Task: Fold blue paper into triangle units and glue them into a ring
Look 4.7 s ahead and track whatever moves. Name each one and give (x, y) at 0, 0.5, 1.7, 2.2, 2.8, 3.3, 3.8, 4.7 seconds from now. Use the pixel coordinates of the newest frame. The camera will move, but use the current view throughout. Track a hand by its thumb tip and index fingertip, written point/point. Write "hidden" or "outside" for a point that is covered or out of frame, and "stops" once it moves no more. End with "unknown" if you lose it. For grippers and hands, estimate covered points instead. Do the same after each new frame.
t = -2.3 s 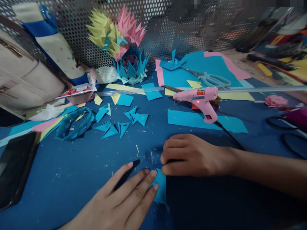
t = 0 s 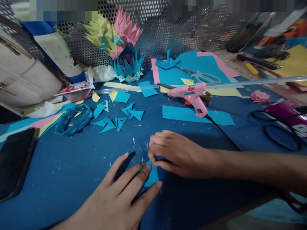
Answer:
left hand: (150, 204)/(160, 185) (150, 204)/(162, 184) (150, 212)/(160, 183) (149, 208)/(161, 185) (151, 208)/(164, 193) (149, 212)/(159, 184) (148, 210)/(158, 184) (151, 207)/(160, 182)
right hand: (154, 162)/(154, 163) (156, 174)/(155, 169) (154, 174)/(153, 168) (154, 175)/(154, 168) (154, 176)/(154, 169) (155, 175)/(153, 166) (154, 165)/(155, 163) (153, 163)/(153, 160)

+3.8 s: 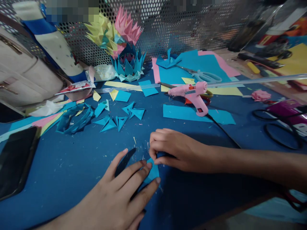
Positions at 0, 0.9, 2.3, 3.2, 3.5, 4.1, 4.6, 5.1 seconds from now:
left hand: (149, 207)/(158, 182) (151, 204)/(161, 180) (149, 208)/(162, 183) (149, 206)/(158, 177) (150, 205)/(160, 177) (151, 203)/(160, 175) (151, 201)/(161, 172) (150, 203)/(161, 179)
right hand: (154, 163)/(156, 162) (153, 161)/(154, 158) (161, 163)/(153, 160) (153, 164)/(157, 161) stops

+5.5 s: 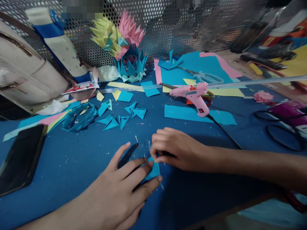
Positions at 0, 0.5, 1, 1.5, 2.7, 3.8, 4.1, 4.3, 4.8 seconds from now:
left hand: (150, 196)/(162, 179) (151, 198)/(164, 184) (152, 208)/(163, 177) (154, 205)/(162, 171) (151, 196)/(159, 173) (152, 196)/(161, 172) (151, 195)/(160, 173) (149, 196)/(159, 177) (151, 196)/(161, 170)
right hand: (152, 161)/(157, 160) (153, 161)/(156, 160) (153, 162)/(156, 160) (160, 160)/(159, 161) (155, 157)/(158, 157) (156, 160)/(157, 158) (152, 161)/(158, 159) stops

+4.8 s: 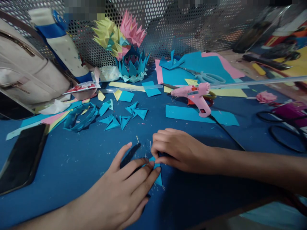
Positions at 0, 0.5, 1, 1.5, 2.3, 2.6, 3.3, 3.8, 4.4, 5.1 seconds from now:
left hand: (152, 196)/(162, 171) (150, 194)/(163, 182) (149, 195)/(164, 180) (150, 196)/(163, 179) (149, 202)/(162, 180) (149, 202)/(162, 179) (150, 199)/(161, 179) (151, 197)/(160, 177) (151, 196)/(162, 184) (151, 195)/(162, 183)
right hand: (153, 161)/(157, 159) (153, 162)/(158, 158) (154, 161)/(156, 158) (168, 161)/(159, 160) (159, 160)/(154, 162) (152, 161)/(153, 157) (159, 164)/(158, 159) (161, 164)/(156, 161) (165, 179)/(157, 171) (162, 162)/(150, 157)

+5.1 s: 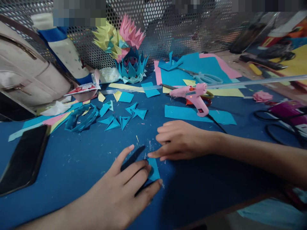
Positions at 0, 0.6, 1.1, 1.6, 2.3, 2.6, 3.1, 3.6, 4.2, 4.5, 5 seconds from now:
blue folded paper piece: (153, 171) (159, 173) (156, 169) (155, 164) (157, 164) (159, 165) (159, 165) (158, 164) (156, 167) stops
left hand: (151, 193)/(162, 181) (155, 186)/(158, 184) (143, 162)/(154, 168) (163, 209)/(165, 182) (159, 201)/(160, 172) (159, 200)/(159, 172) (159, 200)/(159, 172) (159, 200)/(162, 172) (156, 198)/(158, 175) (154, 195)/(157, 174) (153, 195)/(156, 172)
right hand: (162, 161)/(150, 156) (157, 159)/(157, 158) (159, 162)/(160, 162) (159, 157)/(158, 154) (160, 157)/(155, 154) (162, 154)/(160, 156) (163, 156)/(160, 158) (161, 157)/(167, 155) (156, 157)/(154, 157) stops

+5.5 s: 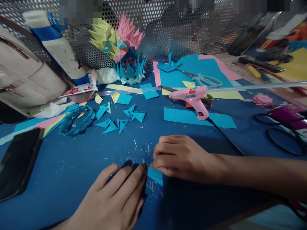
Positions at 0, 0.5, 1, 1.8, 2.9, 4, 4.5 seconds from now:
blue folded paper piece: (156, 175) (155, 173) (156, 175) (156, 174) (154, 172) (151, 169) (152, 169)
left hand: (147, 192)/(148, 176) (144, 189)/(147, 176) (143, 191)/(148, 179) (136, 189)/(143, 178) (134, 181)/(143, 171) (137, 179)/(148, 164) (135, 180)/(151, 166)
right hand: (157, 165)/(155, 167) (157, 163)/(157, 166) (161, 167)/(155, 168) (170, 169)/(170, 167) (169, 173)/(166, 167) (170, 177)/(158, 170) (169, 176)/(158, 171)

